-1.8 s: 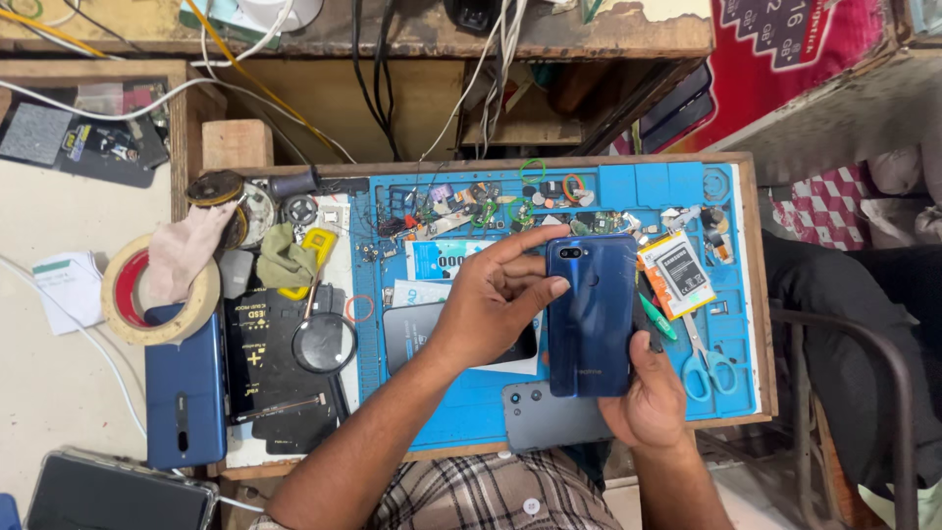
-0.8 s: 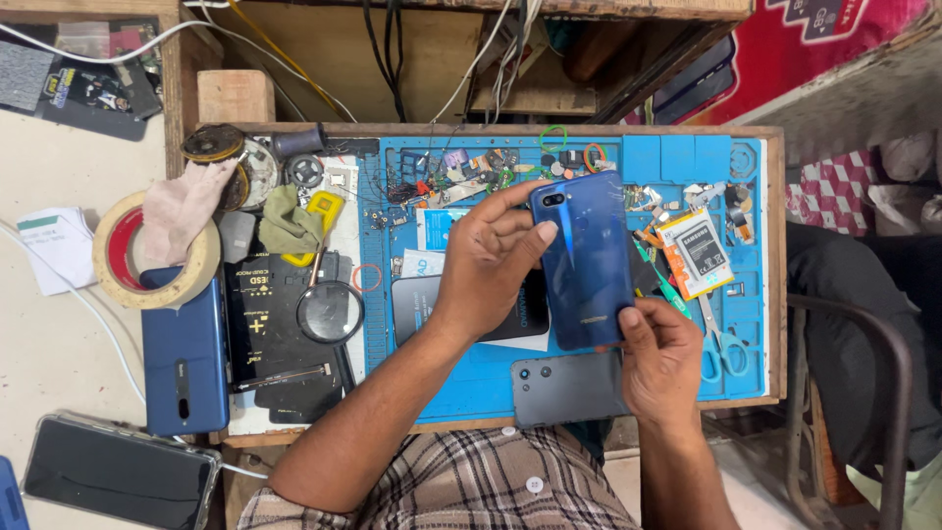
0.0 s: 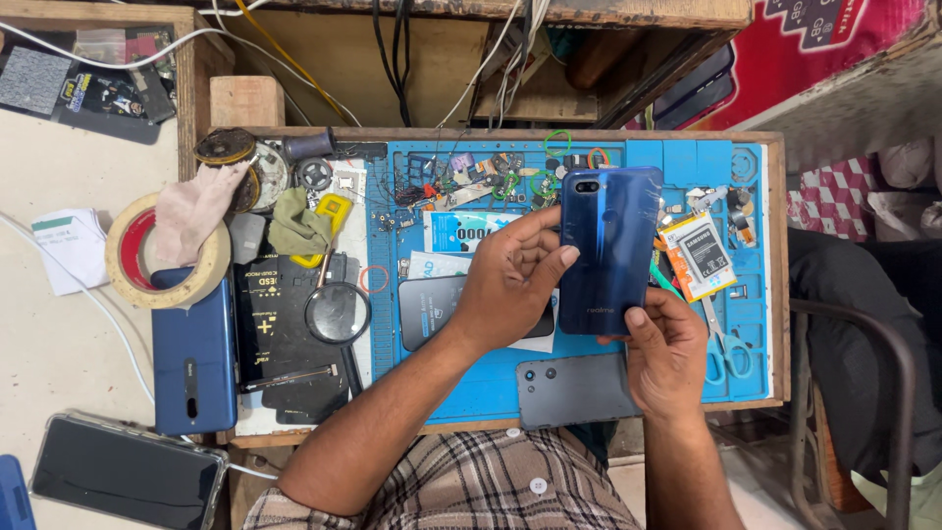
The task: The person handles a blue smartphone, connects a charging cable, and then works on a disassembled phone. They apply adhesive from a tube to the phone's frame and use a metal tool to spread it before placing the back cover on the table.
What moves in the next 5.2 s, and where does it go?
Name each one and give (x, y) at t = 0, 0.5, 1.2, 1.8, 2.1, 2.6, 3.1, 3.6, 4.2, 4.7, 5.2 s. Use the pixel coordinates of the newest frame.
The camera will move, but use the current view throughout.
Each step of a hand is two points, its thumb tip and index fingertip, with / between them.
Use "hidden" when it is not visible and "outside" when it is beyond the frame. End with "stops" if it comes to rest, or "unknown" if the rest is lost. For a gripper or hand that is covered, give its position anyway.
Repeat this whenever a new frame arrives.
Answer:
blue smartphone without screen: (608, 252) (554, 236) (519, 228) (419, 182) (420, 174) (429, 191) (416, 184) (401, 180) (753, 197) (739, 141) (744, 20)
bunch of white and black cables: (518, 56) (518, 56) (518, 56) (518, 56) outside outside outside outside (883, 29) outside outside
left hand: (573, 254)/(581, 206) (584, 272)/(557, 175) (471, 194)/(556, 201) (432, 205)/(458, 126) (437, 201)/(465, 121) (447, 220)/(470, 130) (440, 213)/(451, 124) (438, 213)/(429, 112) (736, 245)/(807, 200) (748, 180)/(799, 157) (771, 30)/(817, 4)
right hand: (637, 310)/(627, 294) (573, 307)/(598, 283) (545, 263)/(566, 254) (557, 43)/(560, 38) (475, 26)/(489, 5) (629, 76)/(635, 60) (725, 81)/(727, 80) (774, 119)/(769, 126) (812, 56)/(778, 83) (837, 165)/(787, 144) (886, 290)/(887, 265)

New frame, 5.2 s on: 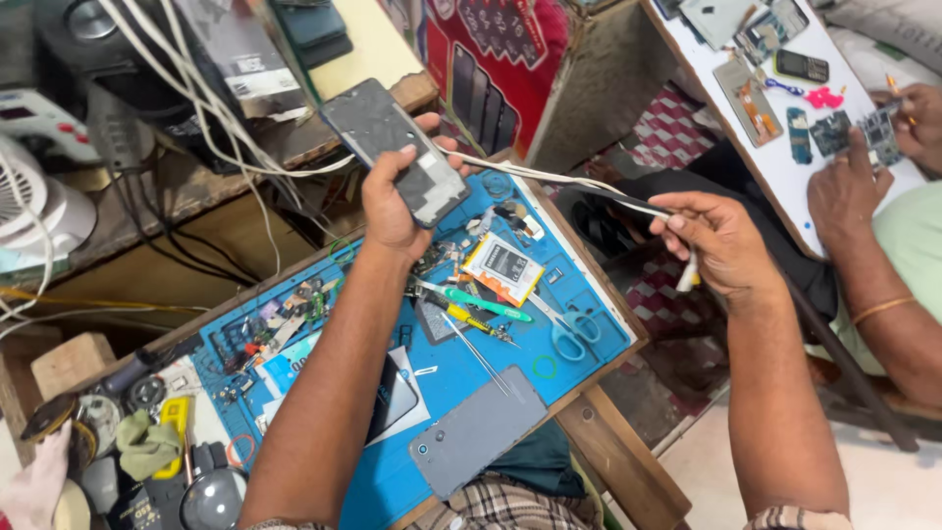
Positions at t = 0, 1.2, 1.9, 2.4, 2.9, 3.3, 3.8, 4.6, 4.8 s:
blue smartphone without screen: (395, 150) (406, 151) (404, 150) (412, 152) (421, 143) (433, 153) (434, 146) (423, 156) (419, 164)
bunch of white and black cables: (508, 168) (566, 165) (558, 168) (521, 180) (322, 174) (338, 182) (307, 176) (309, 188) (310, 177)
white charging cable: hidden hidden hidden hidden hidden hidden (522, 168) (566, 138) (557, 145)
left hand: (407, 148)/(434, 115) (419, 146)/(440, 124) (421, 144)/(437, 123) (431, 150)/(441, 130) (434, 137)/(448, 123) (448, 148)/(471, 136) (445, 140)/(467, 133) (444, 148)/(455, 149) (442, 153)/(445, 153)
right hand: (670, 221)/(659, 204) (744, 225)/(688, 175) (708, 226)/(683, 179) (707, 228)/(732, 211) (638, 164)/(640, 158) (544, 199)/(547, 179) (559, 176)/(572, 175) (697, 177)/(702, 153) (704, 161)/(700, 136)

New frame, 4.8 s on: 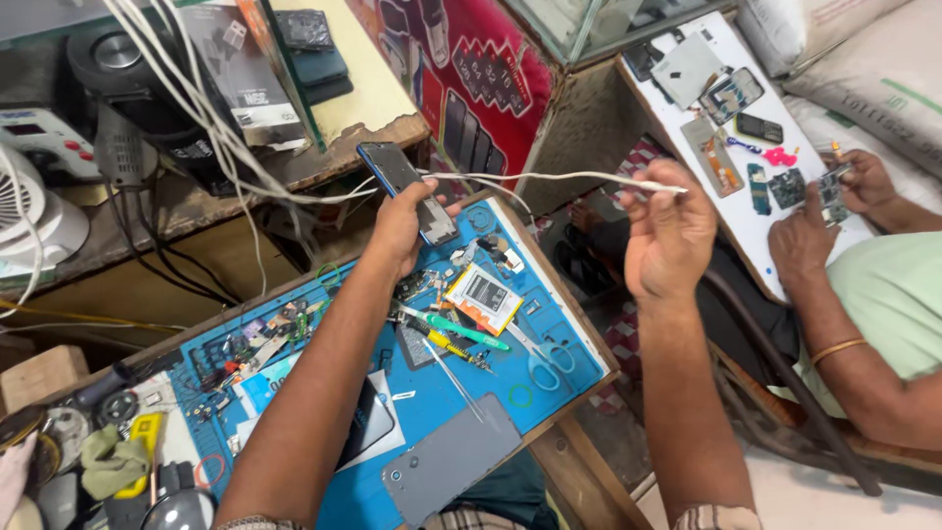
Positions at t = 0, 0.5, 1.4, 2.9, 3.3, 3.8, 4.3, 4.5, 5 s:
blue smartphone without screen: (408, 191) (449, 217) (466, 366) (435, 153) (583, 242) (468, 170) (436, 173) (430, 169) (445, 184)
bunch of white and black cables: (302, 197) (238, 152) (263, 172) (238, 148) stops
white charging cable: (537, 177) (508, 220) (457, 243) (492, 242) (466, 196) (553, 176) (563, 183) (568, 187) (556, 179)
left hand: (430, 182)/(433, 183) (463, 259)/(488, 211) (477, 422)/(495, 382) (478, 178)/(469, 162) (585, 279)/(605, 265) (485, 185)/(505, 173) (447, 167)/(458, 165) (452, 166)/(460, 174) (467, 179)/(477, 155)
right hand: (669, 195)/(665, 173) (587, 230)/(575, 221) (360, 224)/(342, 221) (618, 213)/(619, 221) (643, 219)/(637, 221) (690, 235)/(687, 231) unknown

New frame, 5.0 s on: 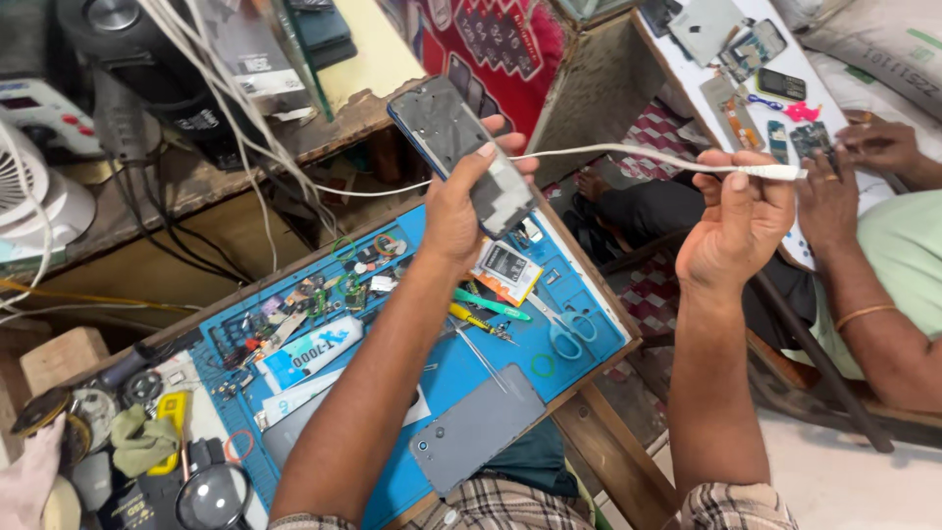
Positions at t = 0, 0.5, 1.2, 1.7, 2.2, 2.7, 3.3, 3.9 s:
blue smartphone without screen: (462, 156) (444, 183) (424, 188) (428, 182) (413, 180) (428, 194) (437, 195) (457, 212)
white charging cable: (581, 149) (508, 228) (495, 226) (500, 235) (491, 239) (491, 277) (349, 213) (360, 215)
left hand: (486, 151)/(496, 124) (433, 162)/(465, 142) (406, 168)/(445, 145) (414, 165)/(452, 137) (419, 172)/(437, 129) (438, 187)/(450, 144) (428, 187)/(459, 155) (448, 194)/(480, 168)
right hand: (740, 169)/(743, 153) (536, 228)/(533, 246) (501, 243)/(501, 269) (508, 243)/(507, 271) (507, 250)/(505, 272) (516, 251)/(508, 273) (492, 270)/(494, 276) (468, 275)/(476, 269)

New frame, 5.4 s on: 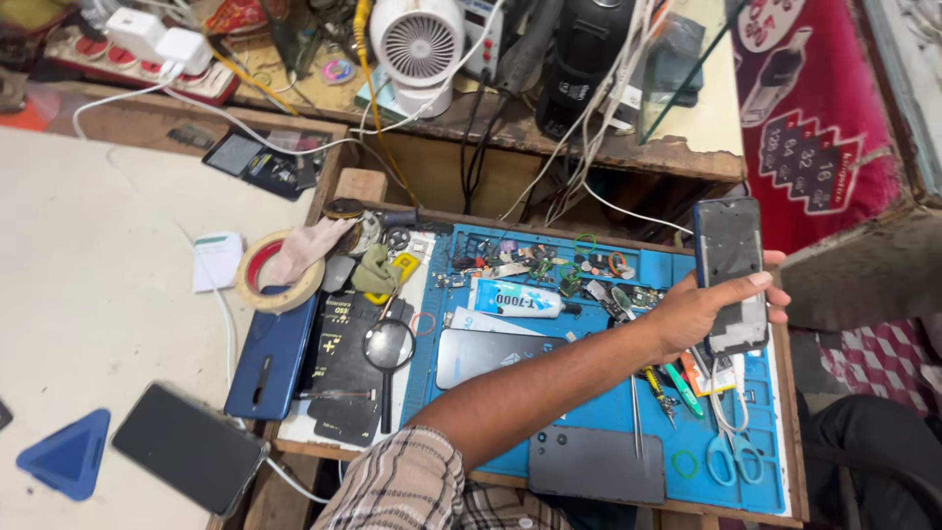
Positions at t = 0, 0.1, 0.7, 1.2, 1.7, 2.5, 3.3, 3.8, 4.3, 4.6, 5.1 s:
blue smartphone without screen: (732, 275) (730, 276) (725, 295) (688, 300) (709, 311) (700, 313) (712, 334) (718, 339) (712, 343) stops
white charging cable: (648, 219) (644, 217) (649, 216) (660, 213) (684, 220) (687, 226) (678, 228) (688, 228) stops
left hand: (763, 279)/(782, 260) (762, 281)/(780, 264) (762, 328)/(772, 292) (661, 256)/(747, 290) (651, 259)/(753, 296) (712, 306)/(747, 314) (718, 336)/(751, 320) (710, 318)/(723, 297) (713, 321)/(721, 297) stops
right hand: (692, 357)/(729, 343) (715, 369)/(757, 357) (688, 367)/(762, 327) (661, 374)/(738, 336) (672, 376)/(751, 345) (669, 384)/(751, 350) (726, 370)/(761, 344) (737, 368)/(771, 341) (746, 371)/(766, 342) stops

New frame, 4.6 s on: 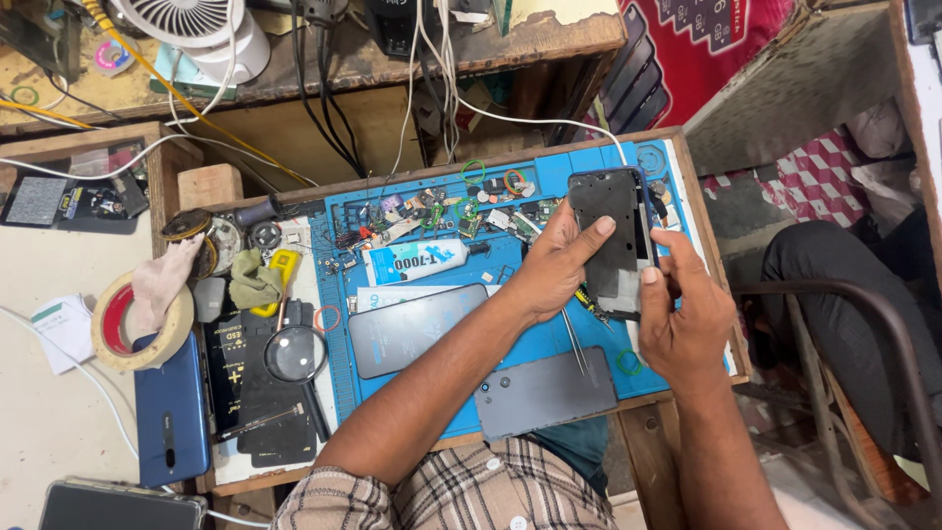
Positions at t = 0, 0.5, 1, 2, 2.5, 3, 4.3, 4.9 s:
white charging cable: (556, 122) (556, 123) (555, 122) (543, 127) (535, 121) (527, 126) (544, 128) (551, 124)
left hand: (609, 220)/(614, 186) (612, 222)/(619, 188) (625, 238)/(619, 190) (614, 228)/(618, 195) (606, 221)/(610, 190) (602, 205)/(607, 175) (610, 233)/(636, 203) (597, 216)/(637, 209)
right hand: (651, 266)/(661, 231) (654, 265)/(664, 231) (657, 264)/(665, 231) (651, 269)/(662, 238) (647, 262)/(658, 224) (633, 274)/(652, 237) (633, 279)/(633, 266) (628, 281)/(631, 270)

